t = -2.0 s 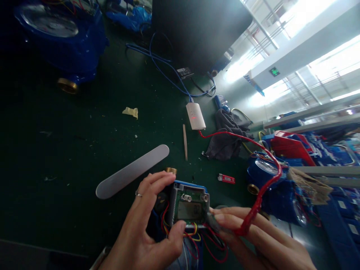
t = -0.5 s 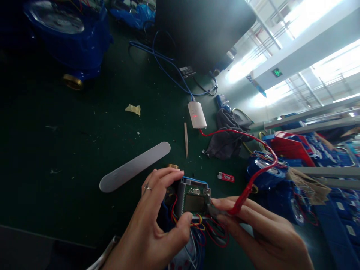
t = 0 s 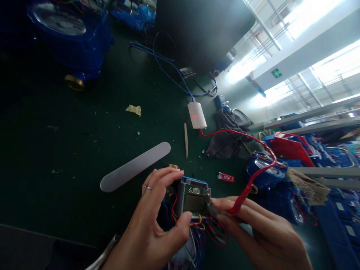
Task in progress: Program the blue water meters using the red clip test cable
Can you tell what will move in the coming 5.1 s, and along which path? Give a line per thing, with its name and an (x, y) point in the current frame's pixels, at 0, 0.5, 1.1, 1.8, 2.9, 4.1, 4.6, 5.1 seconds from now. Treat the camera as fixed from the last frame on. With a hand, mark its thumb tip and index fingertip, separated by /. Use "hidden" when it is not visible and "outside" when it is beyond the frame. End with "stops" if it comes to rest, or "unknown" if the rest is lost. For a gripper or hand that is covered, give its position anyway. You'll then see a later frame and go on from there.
blue water meter: (186, 224) (185, 224) (186, 227) (181, 233) (181, 234) (182, 240) outside outside
red clip test cable: (274, 159) (275, 160) (275, 159) (272, 159) (273, 159) (277, 160) (321, 188) outside
left hand: (181, 209)/(184, 175) (181, 209)/(183, 176) (182, 211)/(184, 176) (184, 212)/(185, 177) (185, 211)/(185, 176) (181, 209)/(181, 175) (181, 229)/(185, 194) unknown
right hand: (221, 218)/(214, 210) (220, 216)/(213, 208) (219, 217)/(213, 208) (219, 216)/(214, 208) (219, 215)/(213, 208) (217, 216)/(211, 212) (255, 231)/(257, 223) unknown

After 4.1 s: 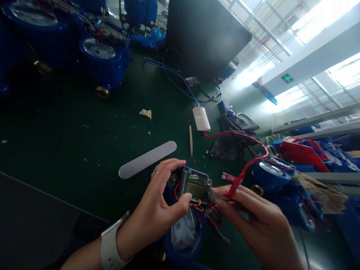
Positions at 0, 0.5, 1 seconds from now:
blue water meter: (186, 215) (191, 233) (221, 225)
red clip test cable: (267, 151) (298, 169) (340, 208)
left hand: (185, 192)/(185, 165) (185, 198)/(188, 174) outside/(230, 267)
right hand: (216, 201)/(211, 197) (247, 207)/(247, 199) outside/(293, 268)

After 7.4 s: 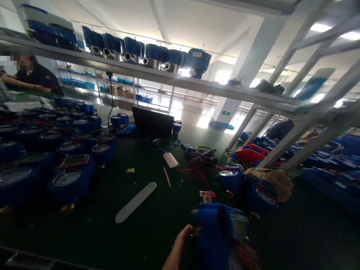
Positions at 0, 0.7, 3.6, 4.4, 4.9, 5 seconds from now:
blue water meter: (220, 236) (163, 220) (164, 210) stops
red-handled cutting pliers: hidden hidden hidden (182, 242) (201, 241) (202, 238)
left hand: outside/(194, 226) (149, 227)/(138, 204) (163, 219)/(164, 229) (162, 217)/(162, 229) (158, 232)/(153, 237) (153, 228)/(150, 230)
right hand: (195, 208)/(192, 202) (189, 212)/(181, 206) unknown

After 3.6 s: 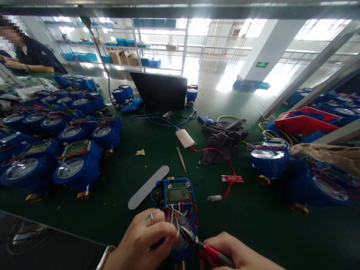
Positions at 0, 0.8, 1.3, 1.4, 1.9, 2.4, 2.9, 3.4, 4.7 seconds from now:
blue water meter: (175, 214) (176, 214) (176, 215) (176, 215) (176, 215) (176, 215) (175, 200) (174, 199) (171, 202)
red clip test cable: (226, 159) (226, 159) (226, 159) (226, 159) (228, 162) (226, 158) (218, 150) (215, 148) (210, 144)
red-handled cutting pliers: hidden (199, 243) (223, 237) (223, 229) stops
left hand: (173, 229)/(176, 239) (172, 229)/(173, 241) (167, 245)/(161, 252) (162, 238)/(158, 242) (152, 221)/(155, 220) (191, 220)/(186, 192) (186, 212)/(187, 202) stops

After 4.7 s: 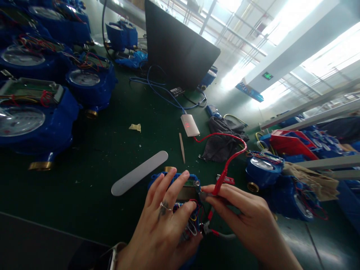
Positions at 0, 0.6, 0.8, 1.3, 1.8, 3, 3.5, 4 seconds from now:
red clip test cable: (245, 146) (250, 147) (254, 155) (257, 150) (246, 149) (248, 146) stops
right hand: (209, 197)/(203, 197) (209, 198)/(203, 197) (207, 199)/(202, 193) (216, 198)/(213, 193) (210, 199)/(205, 196) stops

